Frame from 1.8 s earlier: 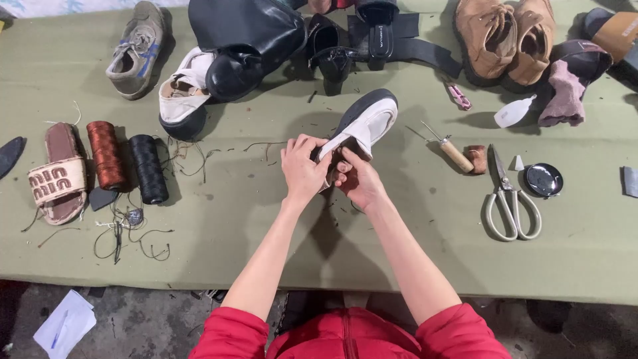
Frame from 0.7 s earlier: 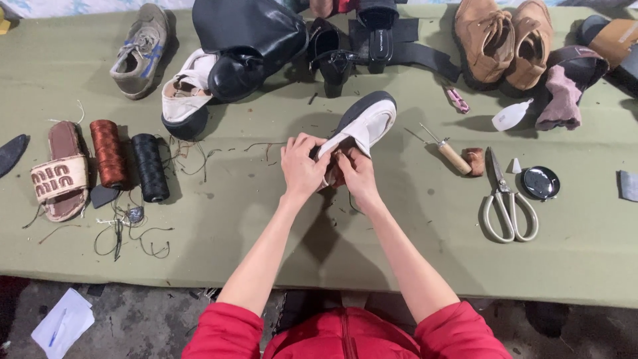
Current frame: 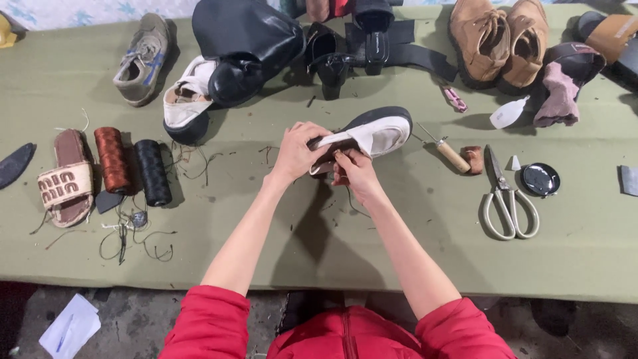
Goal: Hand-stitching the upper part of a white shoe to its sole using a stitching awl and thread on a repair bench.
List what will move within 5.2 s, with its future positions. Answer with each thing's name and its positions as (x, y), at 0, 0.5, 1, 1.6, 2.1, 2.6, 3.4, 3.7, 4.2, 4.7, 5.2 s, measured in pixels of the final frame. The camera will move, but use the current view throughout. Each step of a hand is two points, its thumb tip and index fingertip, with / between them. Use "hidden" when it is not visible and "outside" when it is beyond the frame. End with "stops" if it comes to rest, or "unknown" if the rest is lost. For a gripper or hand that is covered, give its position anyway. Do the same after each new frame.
dark stitching thread: (351, 201) (349, 202) (349, 203) (340, 184) (349, 201) (350, 201) (349, 201) (350, 200) (350, 201) (338, 186) (335, 200)
left hand: (328, 149)/(333, 137) (321, 155)/(329, 152) (336, 157)/(334, 151) (335, 158)/(333, 156) (334, 159)/(333, 157) (335, 159)/(334, 157) (337, 155)/(332, 152) (334, 153)/(332, 152) (330, 153)/(330, 154) stops
right hand: (336, 153)/(333, 156) (343, 153)/(339, 154) (345, 153)/(340, 147) (341, 159)/(345, 168) (344, 153)/(341, 154) (341, 151)/(340, 156) (343, 151)/(339, 152) (341, 151)/(339, 152) (340, 151)/(338, 152) (350, 162)/(349, 153) (341, 182)/(336, 185)

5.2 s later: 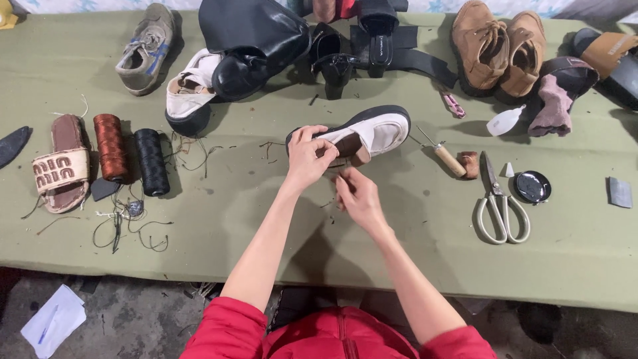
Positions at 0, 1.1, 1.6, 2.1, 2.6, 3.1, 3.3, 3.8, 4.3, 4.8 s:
white loafer with black sole: (350, 138) (353, 163) (356, 164) (356, 163) (356, 165) (355, 164) (353, 162) (352, 170) (353, 148) (352, 140)
dark stitching thread: (334, 197) hidden (329, 154) (337, 142) (338, 143) (341, 140) (339, 133) (343, 171) (346, 204) (340, 205)
left hand: (335, 153)/(335, 155) (329, 153)/(329, 136) (335, 154)/(332, 154) (334, 130)/(333, 134) (345, 121)/(345, 127) (349, 116)/(351, 122) (342, 107)/(343, 113) (311, 160)/(307, 144) (325, 170)/(324, 147) (326, 145)/(326, 134)
right hand: (340, 180)/(335, 183) (347, 180)/(343, 191) (345, 182)/(342, 191) (343, 186)/(340, 196) (344, 185)/(343, 199) (340, 186)/(345, 200) (341, 185)/(345, 200) (341, 185)/(344, 200) (346, 175)/(343, 190) (344, 165)/(342, 179)

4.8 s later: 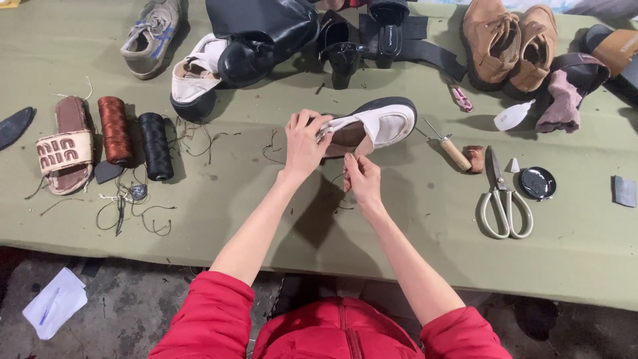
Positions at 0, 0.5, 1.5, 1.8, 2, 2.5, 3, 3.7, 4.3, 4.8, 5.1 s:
white loafer with black sole: (357, 130) (357, 131) (360, 151) (362, 159) (362, 160) (362, 158) (364, 158) (362, 157) (361, 134) (358, 127) (358, 127)
wooden-handled stitching awl: (451, 150) (451, 150) (451, 150) (451, 150) (451, 150) (450, 147) (453, 150) (375, 204) (366, 174) (352, 151) (352, 148)
dark stitching thread: (342, 194) (341, 193) (356, 202) (348, 189) stops
left hand: (330, 134)/(331, 122) (330, 130)/(329, 121) (336, 160)/(332, 148) (338, 168)/(334, 160) (338, 167)/(330, 163) (339, 168)/(335, 157) (341, 169)/(337, 155) (341, 170)/(334, 155) (329, 144)/(332, 131) (325, 129)/(328, 117) (326, 129)/(328, 118)
right hand: (348, 154)/(345, 168) (338, 165)/(337, 180) (357, 191)/(360, 194) (407, 181)/(408, 186) (424, 171)/(426, 172) (446, 165)/(453, 159) (451, 164)/(462, 155) (385, 217)/(379, 209) (374, 190)/(367, 169) (353, 162)/(352, 147) (353, 159)/(353, 143)

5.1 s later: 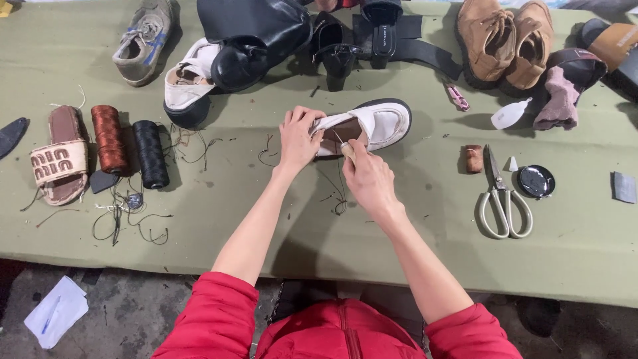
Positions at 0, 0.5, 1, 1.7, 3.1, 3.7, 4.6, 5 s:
white loafer with black sole: (354, 129) (352, 128) (352, 129) (356, 144) (353, 130) (353, 129) (345, 118) (344, 116)
wooden-handled stitching awl: (348, 151) (346, 150) (344, 149) (356, 185) (347, 159) (347, 159) (330, 133) (327, 120)
left hand: (322, 132)/(323, 120) (322, 132)/(322, 121) (321, 133)/(323, 121) (330, 159)/(331, 150) (320, 136)/(323, 126) (320, 135)/(322, 125) (313, 113)/(310, 112) (315, 112)/(312, 114)
right hand: (349, 162)/(349, 146) (348, 160)/(349, 146) (345, 159)/(346, 145) (354, 192)/(360, 181) (347, 170)/(347, 155) (346, 170)/(348, 154) (331, 142)/(341, 144) (334, 121)/(339, 131)

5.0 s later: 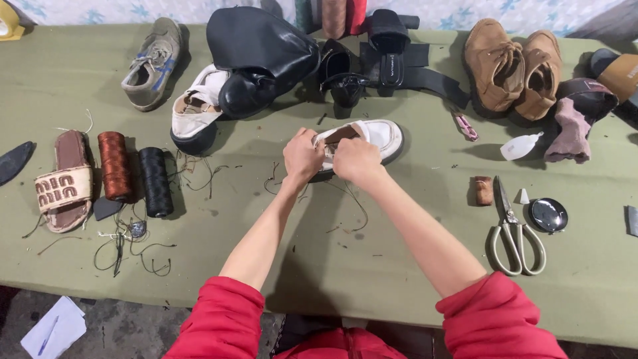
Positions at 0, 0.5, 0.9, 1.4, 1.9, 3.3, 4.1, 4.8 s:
white loafer with black sole: (351, 147) (350, 147) (350, 146) (349, 146) (349, 146) (353, 153) (361, 181) (362, 180)
wooden-handled stitching awl: (334, 152) (329, 150) (335, 155) (335, 154) (333, 155) (339, 166) (347, 210) (345, 211)
left hand: (321, 142)/(318, 143) (322, 143)/(317, 144) (323, 143)/(316, 145) (323, 145)/(316, 145) (323, 145)/(317, 145) (324, 154)/(320, 151) (327, 204)/(324, 201) (330, 166)/(335, 157)
right hand: (340, 152)/(345, 161) (339, 168)/(340, 173) (337, 151)/(340, 167) (339, 147)/(353, 127) (340, 157)/(347, 170) (337, 174)/(345, 171) (344, 217)/(348, 215) (342, 213)/(347, 213)

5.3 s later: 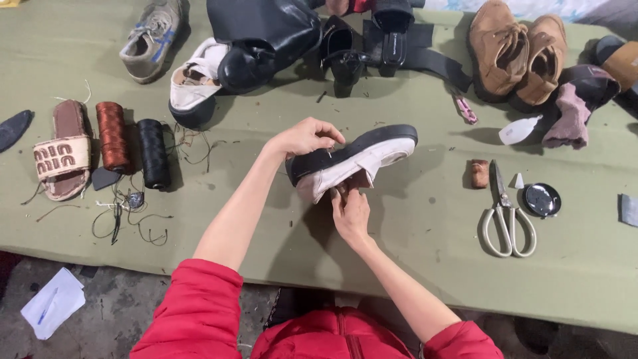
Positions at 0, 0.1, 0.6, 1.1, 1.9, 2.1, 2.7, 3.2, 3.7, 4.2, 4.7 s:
white loafer with black sole: (354, 160) (354, 159) (354, 160) (357, 159) (367, 175) (370, 179) (372, 156) (370, 153) stops
wooden-handled stitching awl: (343, 189) (344, 189) (345, 186) (344, 186) hidden hidden (352, 183) (352, 180) (353, 182) (359, 174) (357, 175)
left hand: (332, 142)/(343, 139) (332, 142)/(344, 137) (314, 149)/(321, 140) (329, 194)/(324, 159) (329, 194)/(331, 185) (327, 190)/(331, 183) (338, 171)/(337, 146) (341, 166)/(339, 146) (345, 168)/(339, 150) (337, 162)/(340, 152) (334, 162)/(338, 153)
right hand: (338, 194)/(344, 198) (339, 192)/(342, 196) (341, 190)/(343, 193) (340, 189)/(344, 191) (339, 197)/(348, 202) (340, 198)/(347, 197) (347, 189)/(351, 185) (348, 183)/(348, 185) (345, 184)/(347, 189) (358, 188)/(363, 180) (354, 185)/(362, 181)

